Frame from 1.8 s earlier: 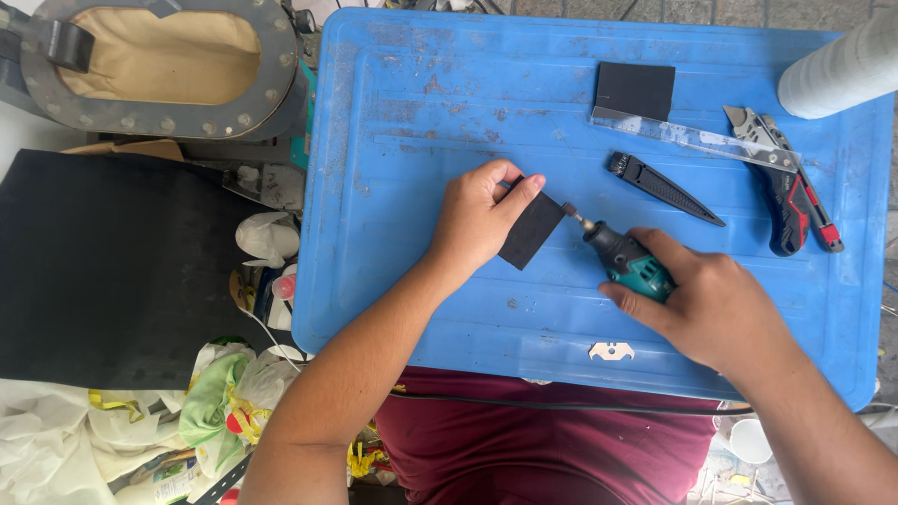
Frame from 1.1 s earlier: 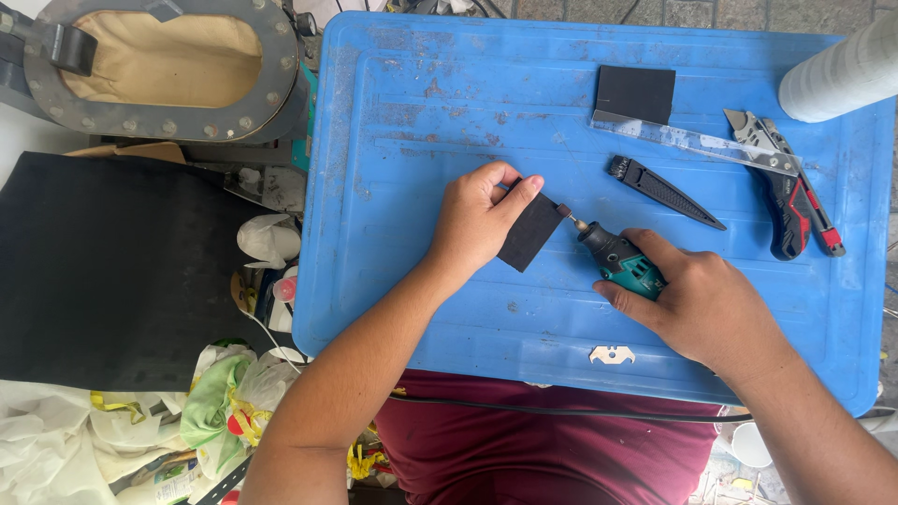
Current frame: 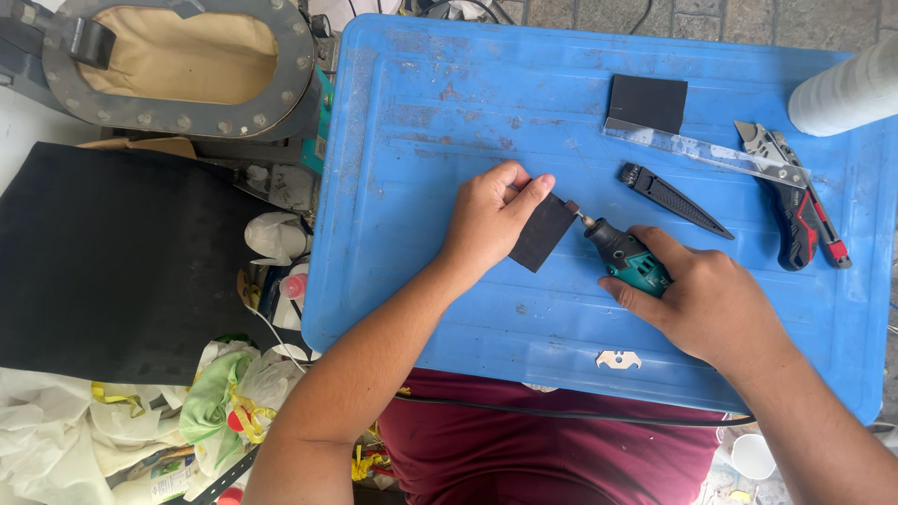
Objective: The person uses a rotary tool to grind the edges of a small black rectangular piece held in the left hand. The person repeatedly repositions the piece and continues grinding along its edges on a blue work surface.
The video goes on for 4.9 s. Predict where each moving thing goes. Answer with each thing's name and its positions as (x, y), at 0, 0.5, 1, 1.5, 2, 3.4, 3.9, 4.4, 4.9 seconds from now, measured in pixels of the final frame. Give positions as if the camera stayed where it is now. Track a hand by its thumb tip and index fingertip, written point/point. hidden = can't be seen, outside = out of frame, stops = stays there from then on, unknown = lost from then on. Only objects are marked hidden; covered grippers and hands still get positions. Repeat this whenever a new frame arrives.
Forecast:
teal and black rotary tool: (636, 264) (610, 288) (630, 306) (681, 283) (671, 275) (606, 296) (606, 294) (615, 305) (633, 271)
small black rectangular piece: (539, 229) (539, 230) (532, 184) (525, 198) (542, 210) (537, 219) (536, 217) (534, 222) (540, 227)
left hand: (550, 180)/(533, 203) (548, 181)/(530, 205) (532, 174)/(511, 171) (541, 184)/(532, 180) (542, 192)/(531, 163) (547, 176)/(535, 207) (547, 176)/(532, 207) (545, 177)/(537, 202) (547, 179)/(546, 203)
right hand: (608, 288)/(636, 241) (581, 310)/(609, 257) (601, 331)/(620, 274) (644, 303)/(673, 252) (634, 294)/(667, 243) (581, 316)/(610, 261) (578, 321)/(606, 268) (587, 327)/(608, 271) (605, 296)/(633, 245)

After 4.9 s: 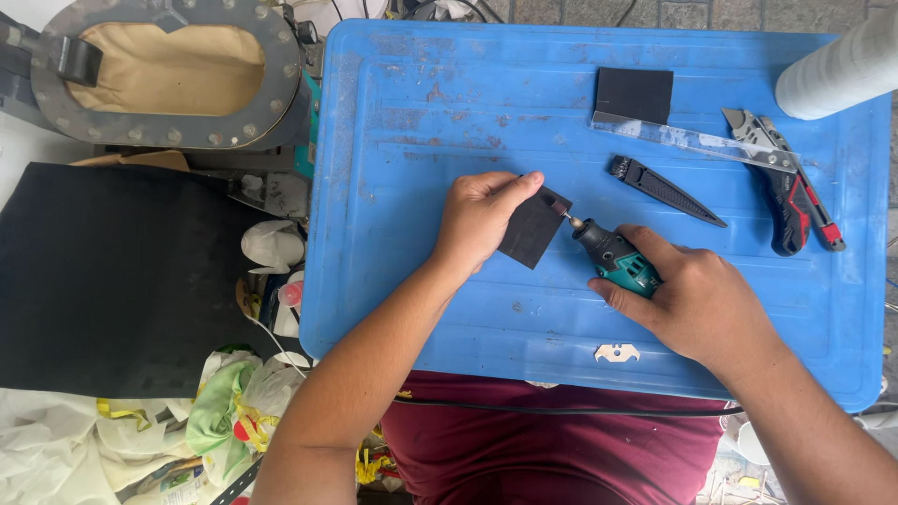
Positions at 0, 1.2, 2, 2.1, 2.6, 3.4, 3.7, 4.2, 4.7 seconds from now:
teal and black rotary tool: (624, 265) (594, 306) (626, 264) (623, 264) (611, 272) (638, 273) (623, 276) (640, 268) (686, 280)
small black rectangular piece: (532, 224) (531, 220) (529, 230) (530, 230) (531, 228) (529, 232) (528, 232) (530, 233) (523, 178)
left hand: (536, 177)/(537, 201) (534, 173)/(530, 204) (542, 179)/(543, 198) (541, 177)/(543, 201) (537, 177)/(541, 198) (540, 180)/(539, 203) (540, 179)/(540, 201) (540, 181)/(541, 201) (553, 211)/(516, 131)
right hand: (598, 291)/(624, 240) (566, 332)/(587, 270) (593, 292)/(626, 239) (592, 291)/(624, 239) (581, 299)/(606, 241) (607, 297)/(636, 243) (600, 304)/(623, 249) (610, 296)/(639, 239) (662, 280)/(640, 248)

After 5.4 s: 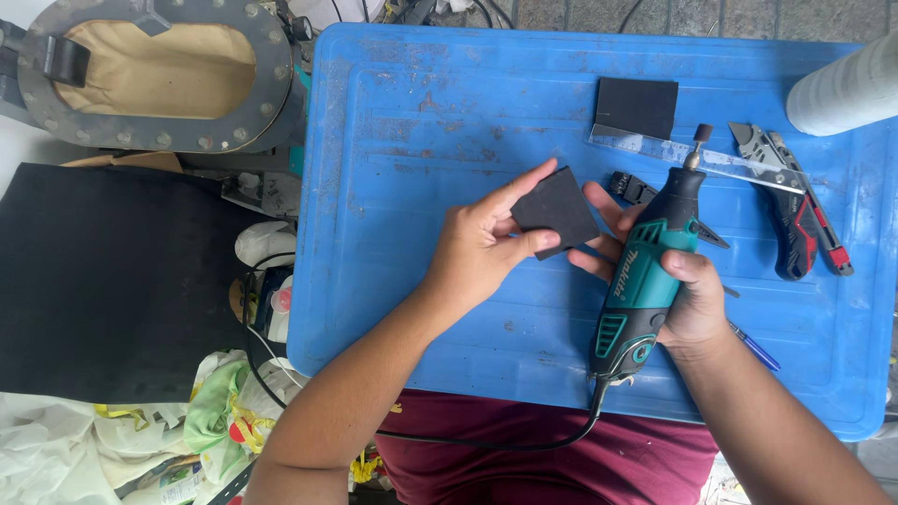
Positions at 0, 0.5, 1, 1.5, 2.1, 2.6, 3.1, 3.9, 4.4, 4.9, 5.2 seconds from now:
teal and black rotary tool: (647, 274) (642, 275) (639, 273) (666, 262) (673, 269) (710, 292) (641, 291) (636, 290) stops
small black rectangular piece: (556, 213) (546, 210) (465, 185) (438, 169) stops
small black rectangular piece: (636, 108) (636, 108) (636, 108) (649, 103) (586, 110) (530, 242) stops
left hand: (554, 237)/(550, 159) (566, 248)/(547, 159) (469, 151)/(473, 141) (646, 103)/(643, 63) (595, 80)/(575, 67) (550, 186)/(528, 202) (556, 197)/(546, 201) stops
right hand: (671, 258)/(625, 222) (665, 261)/(614, 226) (659, 252)/(616, 221) (693, 236)/(652, 202) (695, 257)/(653, 208) (659, 312)/(683, 254) (610, 318)/(643, 259) (607, 320)/(636, 257) stops

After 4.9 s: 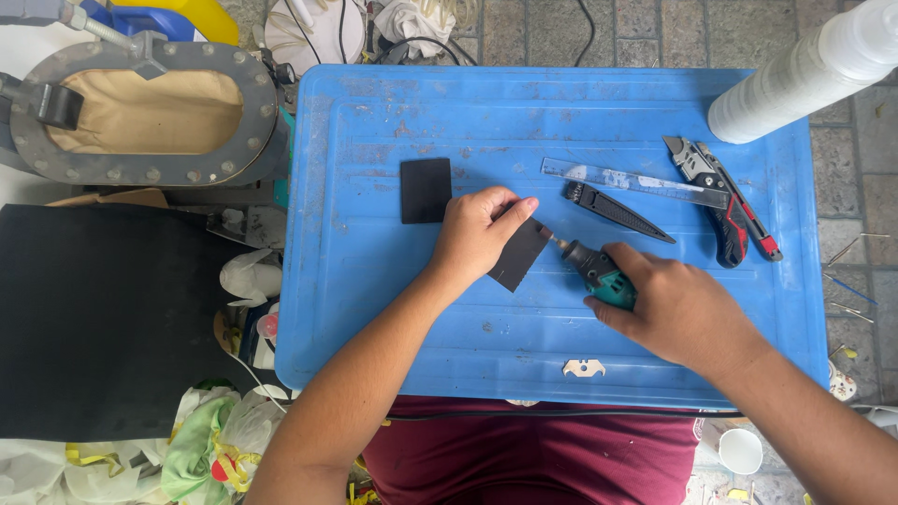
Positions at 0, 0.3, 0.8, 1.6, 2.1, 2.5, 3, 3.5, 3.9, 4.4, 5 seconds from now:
teal and black rotary tool: (608, 281) (607, 282) (598, 286) (586, 318) (591, 301) (584, 316) (602, 326) (606, 283) (605, 283) (602, 284) (592, 292)
right hand: (586, 313)/(605, 260) (586, 314)/(606, 259) (581, 321)/(598, 268) (571, 341)/(585, 285) (571, 335)/(587, 281) (567, 344)/(583, 287) (581, 357)/(588, 294) (585, 312)/(609, 266) (583, 311)/(608, 268) (580, 316)/(603, 269) (573, 320)/(592, 273)

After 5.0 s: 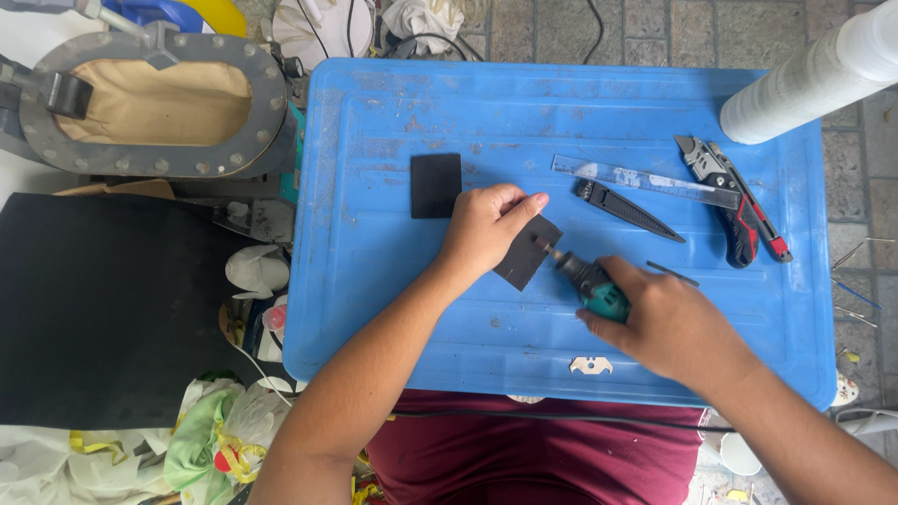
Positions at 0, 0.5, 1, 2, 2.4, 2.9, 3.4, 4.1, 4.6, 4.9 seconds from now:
teal and black rotary tool: (599, 292) (591, 309) (596, 298) (579, 324) (590, 334) (618, 282) (613, 281) (634, 267) (613, 279) (610, 278)
left hand: (544, 201)/(532, 215) (544, 199)/(534, 211) (541, 198)/(534, 212) (541, 198)/(534, 211) (539, 196)/(532, 209) (542, 195)/(521, 217) (544, 197)/(516, 228) (537, 192)/(510, 221) (542, 195)/(519, 223) (544, 196)/(520, 224)
right hand: (579, 319)/(599, 272) (574, 332)/(591, 275) (576, 330)/(590, 277) (566, 350)/(579, 292) (573, 360)/(580, 301) (594, 310)/(618, 263) (590, 309)/(619, 272) (611, 295)/(639, 242) (593, 307)/(614, 255) (588, 306)/(615, 263)

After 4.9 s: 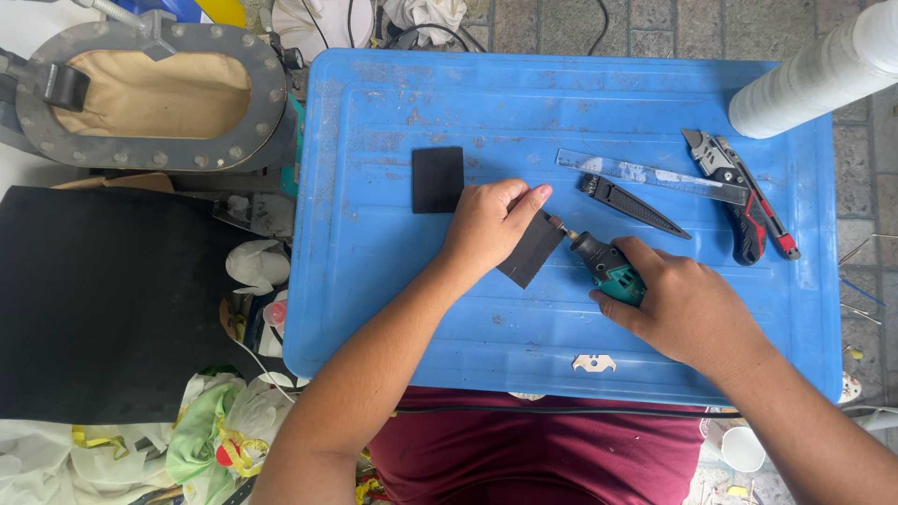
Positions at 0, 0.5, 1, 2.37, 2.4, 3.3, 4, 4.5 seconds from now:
teal and black rotary tool: (616, 274) (612, 276) (596, 291) (575, 329) (573, 330) (580, 336) (615, 274) (612, 273)
right hand: (593, 302)/(621, 259) (590, 306)/(611, 255) (586, 313)/(606, 267) (567, 354)/(570, 293) (567, 357)/(568, 294) (570, 364)/(575, 301) (593, 304)/(616, 252) (590, 301)/(614, 253)

